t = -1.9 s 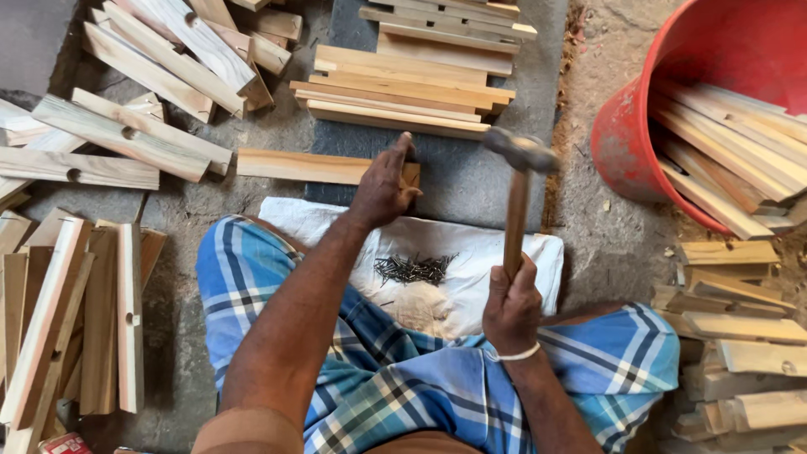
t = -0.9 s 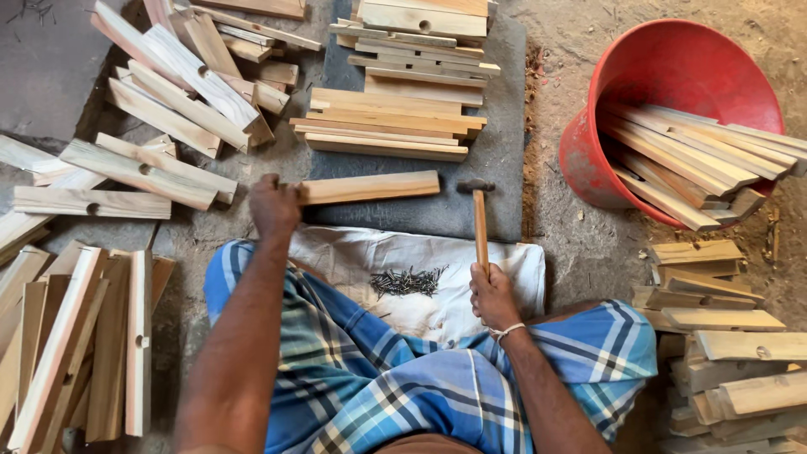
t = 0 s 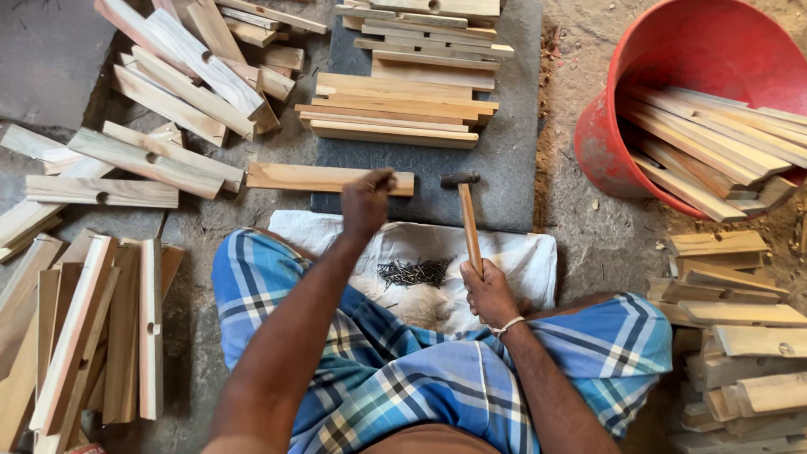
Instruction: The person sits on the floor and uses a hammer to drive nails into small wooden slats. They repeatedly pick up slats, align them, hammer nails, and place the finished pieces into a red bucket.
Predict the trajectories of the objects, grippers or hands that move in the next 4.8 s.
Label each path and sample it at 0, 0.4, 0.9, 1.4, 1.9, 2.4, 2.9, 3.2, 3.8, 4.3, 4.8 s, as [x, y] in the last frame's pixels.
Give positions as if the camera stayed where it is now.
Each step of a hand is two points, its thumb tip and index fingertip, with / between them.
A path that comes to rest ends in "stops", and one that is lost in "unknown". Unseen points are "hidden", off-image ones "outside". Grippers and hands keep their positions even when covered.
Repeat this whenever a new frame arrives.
hammer with wooden handle: [469, 224] [467, 228] [454, 214] [468, 220] [507, 221] [500, 227] [495, 231] [494, 231] [470, 231] stops
tan wooden slat: [329, 179] [329, 181] [326, 182] [329, 180] [284, 179] [61, 319] stops
pale notched wooden slat: [393, 136] [393, 136] [393, 136] [393, 136] [393, 136] [393, 136] [392, 154] [366, 180] [344, 177] stops
left hand: [389, 186]/[396, 184] [402, 181]/[409, 166] [413, 190]/[408, 165] [408, 198]/[398, 147] [321, 186]/[333, 171] [250, 221]/[233, 198] [403, 177]/[400, 147] [365, 192]/[377, 174] [409, 248]/[417, 240] [420, 251]/[417, 247] [415, 183]/[419, 165]
right hand: [462, 264]/[467, 277] [465, 264]/[457, 270] [463, 262]/[477, 257] [471, 261]/[484, 255] [502, 267]/[503, 275] [491, 265]/[491, 275] [480, 275]/[479, 278] [480, 270]/[480, 277] [468, 266]/[469, 280] stops

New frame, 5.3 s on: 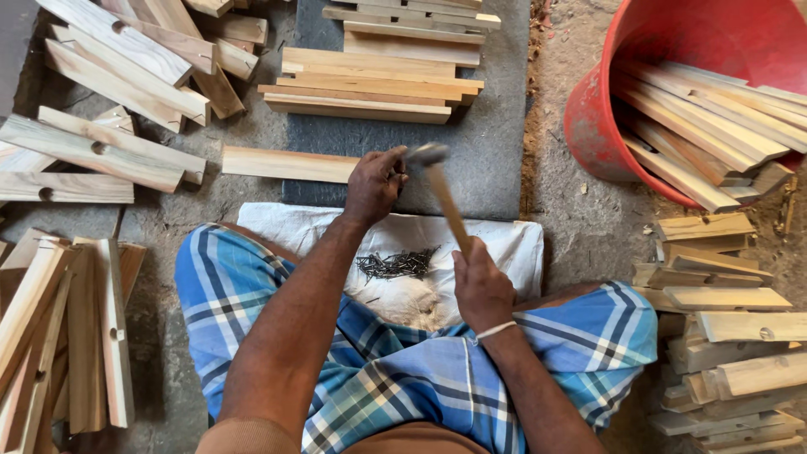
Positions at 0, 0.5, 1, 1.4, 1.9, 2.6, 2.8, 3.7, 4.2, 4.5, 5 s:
hammer with wooden handle: [448, 204] [440, 202] [478, 213] [477, 209] [444, 217] [446, 217] [449, 217] [433, 208] [437, 209] [469, 199] [471, 213]
pale notched wooden slat: [310, 166] [312, 166] [253, 117] [312, 172] [301, 189] [301, 189] [301, 189] [296, 186] [296, 185] [268, 191] outside
left hand: [404, 176]/[405, 151] [388, 174]/[385, 132] [220, 83]/[206, 43] [228, 140]/[204, 145] [397, 255]/[406, 245] [394, 250]/[397, 244] [401, 243]/[397, 233] [393, 181]/[391, 155] [389, 194]/[380, 146] [335, 187]/[355, 168] [172, 232]/[161, 223]
right hand: [455, 255]/[471, 243] [458, 255]/[474, 252] [471, 252]/[472, 265] [468, 247]/[470, 262] [441, 260]/[445, 270] [441, 258]/[444, 265] [443, 256]/[445, 264] [445, 260]/[460, 255] [451, 263]/[466, 249] [469, 248]/[468, 254] [460, 255]/[460, 262]

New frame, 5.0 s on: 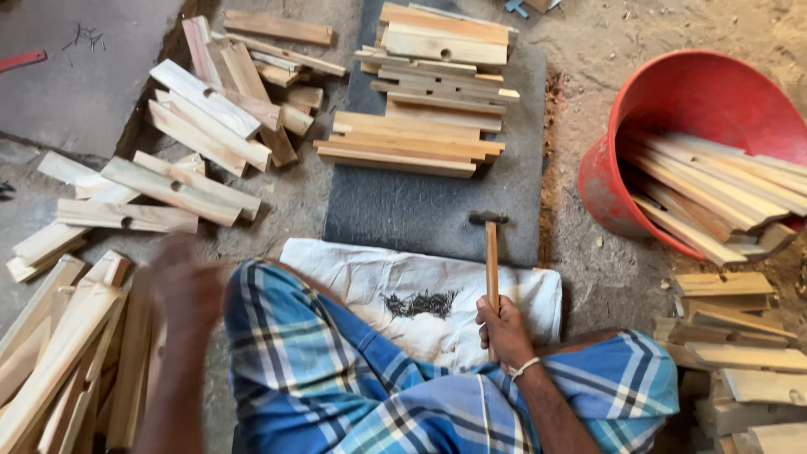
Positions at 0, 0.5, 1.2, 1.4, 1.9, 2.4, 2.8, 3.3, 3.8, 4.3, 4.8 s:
hammer with wooden handle: [492, 261] [492, 260] [476, 257] [462, 257] [474, 256] [474, 261] [464, 248] [459, 251] [495, 259] [466, 258] [478, 260]
light wooden slat: [395, 164] [393, 182] [361, 214] [361, 214] [361, 214] [355, 213] [352, 213] [351, 214] [335, 174] [351, 215] [351, 215]
left hand: [223, 263]/[215, 255] [409, 206]/[404, 183] [420, 288]/[425, 277] [428, 304]/[432, 299] [404, 232]/[413, 226] [423, 219]/[426, 202] [428, 224]/[428, 204] [409, 223]/[412, 182] [286, 131]/[278, 127] [385, 253]/[391, 233] [421, 299]/[425, 291]
right hand: [481, 300]/[481, 308] [479, 303]/[479, 309] [470, 294]/[471, 305] [460, 297]/[462, 305] [466, 296]/[468, 305] [470, 297]/[469, 309] [472, 298]/[487, 291] [475, 300]/[487, 291] [486, 295]/[486, 310] [468, 297]/[470, 311] [470, 298]/[474, 309]

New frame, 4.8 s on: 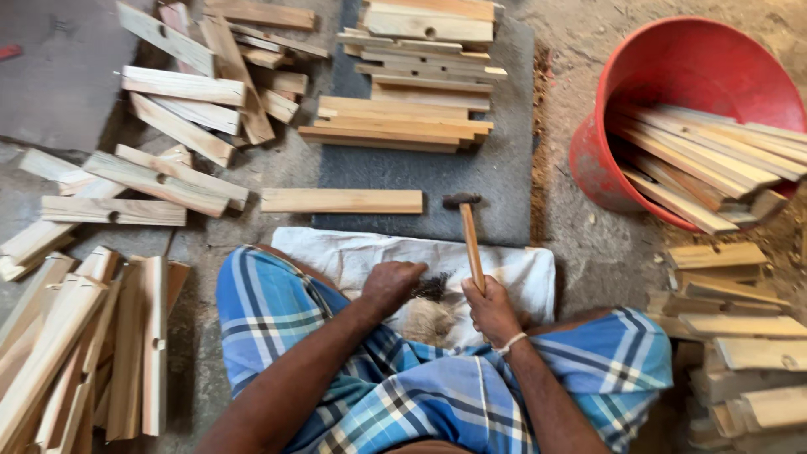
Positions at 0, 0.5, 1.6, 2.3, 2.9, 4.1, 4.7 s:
hammer with wooden handle: [472, 242] [470, 245] [505, 246] [474, 236] [481, 242] [485, 250] [462, 243]
light wooden slat: [342, 202] [342, 202] [341, 203] [340, 202] [38, 372] [52, 327] [52, 327]
two-tone pink and cream wooden slat: [380, 141] [380, 141] [380, 141] [380, 141] [380, 141] [373, 198] [349, 189]
left hand: [416, 284]/[420, 276] [389, 207]/[399, 197] [404, 206]/[401, 163] [403, 211]/[411, 178] [126, 300]/[109, 273] [390, 218]/[393, 196] [418, 280]/[424, 278]
right hand: [464, 281]/[469, 292] [460, 285]/[467, 295] [489, 285]/[500, 272] [482, 287]/[494, 285] [476, 282]/[479, 285] [475, 289]/[478, 294] [458, 278]/[457, 283]

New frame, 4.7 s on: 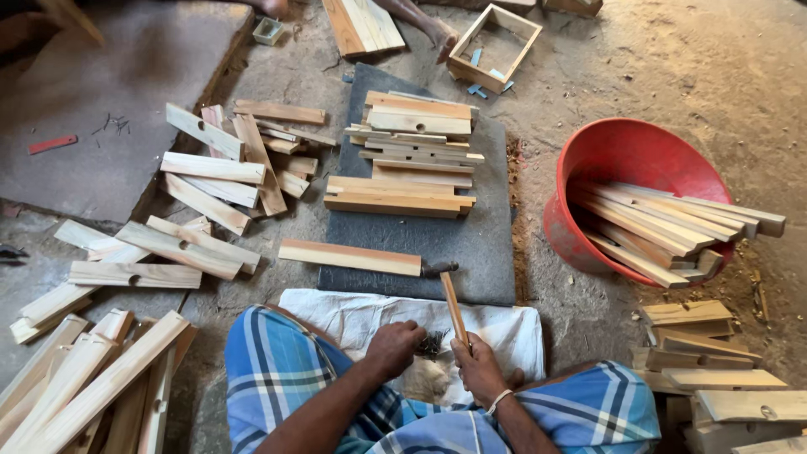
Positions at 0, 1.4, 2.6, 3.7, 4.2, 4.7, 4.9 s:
hammer with wooden handle: [454, 306] [472, 290] [454, 304] [458, 308] [454, 295] [477, 299] [455, 284]
two-tone pink and cream wooden slat: [349, 257] [342, 262] [350, 268] [338, 269] stops
left hand: [413, 344]/[419, 341] [409, 268]/[411, 243] [336, 269]/[316, 242] [402, 266]/[406, 255] [416, 275]/[413, 252] [395, 270]/[397, 235] [393, 269]/[399, 236]
right hand: [451, 340]/[450, 346] [472, 337]/[484, 322] [457, 343]/[458, 353] [457, 342]/[456, 351] [461, 340]/[473, 326] [467, 343]/[478, 335] [464, 335]/[479, 325]

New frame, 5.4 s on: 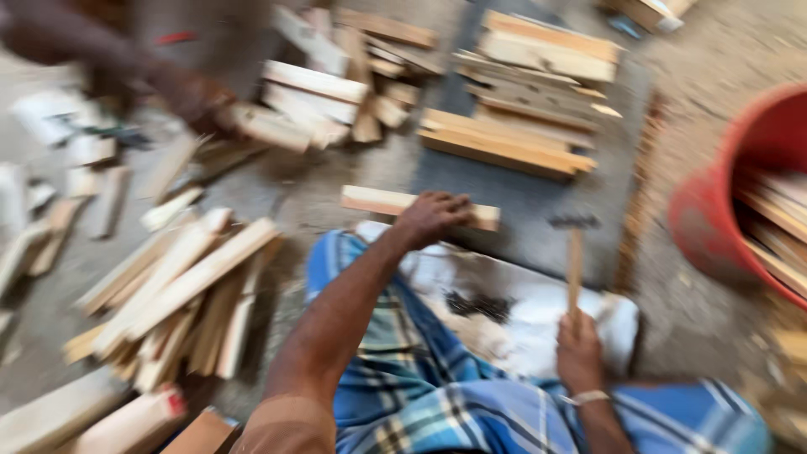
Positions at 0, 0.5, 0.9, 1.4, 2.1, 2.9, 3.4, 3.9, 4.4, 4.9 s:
hammer with wooden handle: [575, 267] [573, 273] [564, 283] [563, 284] [536, 277] [545, 279] [551, 265] [597, 292] [561, 283] [554, 287]
two-tone pink and cream wooden slat: [420, 208] [157, 294] [162, 287] stops
golden brown wooden slat: [496, 156] [496, 156] [496, 156] [480, 195] [438, 211] [424, 213] [420, 215] [423, 216] [448, 188] [447, 219]
left hand: [451, 224]/[476, 207] [225, 258]/[209, 233] [456, 204]/[458, 165] [484, 207]/[491, 187] [481, 306]/[490, 302] [473, 228]/[481, 223] [502, 236]/[506, 214] [490, 230]/[496, 187] [492, 170]/[499, 165] [429, 226]/[407, 200]
right hand: [562, 316]/[560, 322] [556, 310]/[557, 325] [543, 321]/[541, 326] [542, 320]/[541, 326] [523, 311]/[523, 322] [536, 315]/[528, 315] [544, 318]/[555, 313] [560, 321]/[581, 304] [550, 318]/[549, 334] [541, 323]/[541, 338]

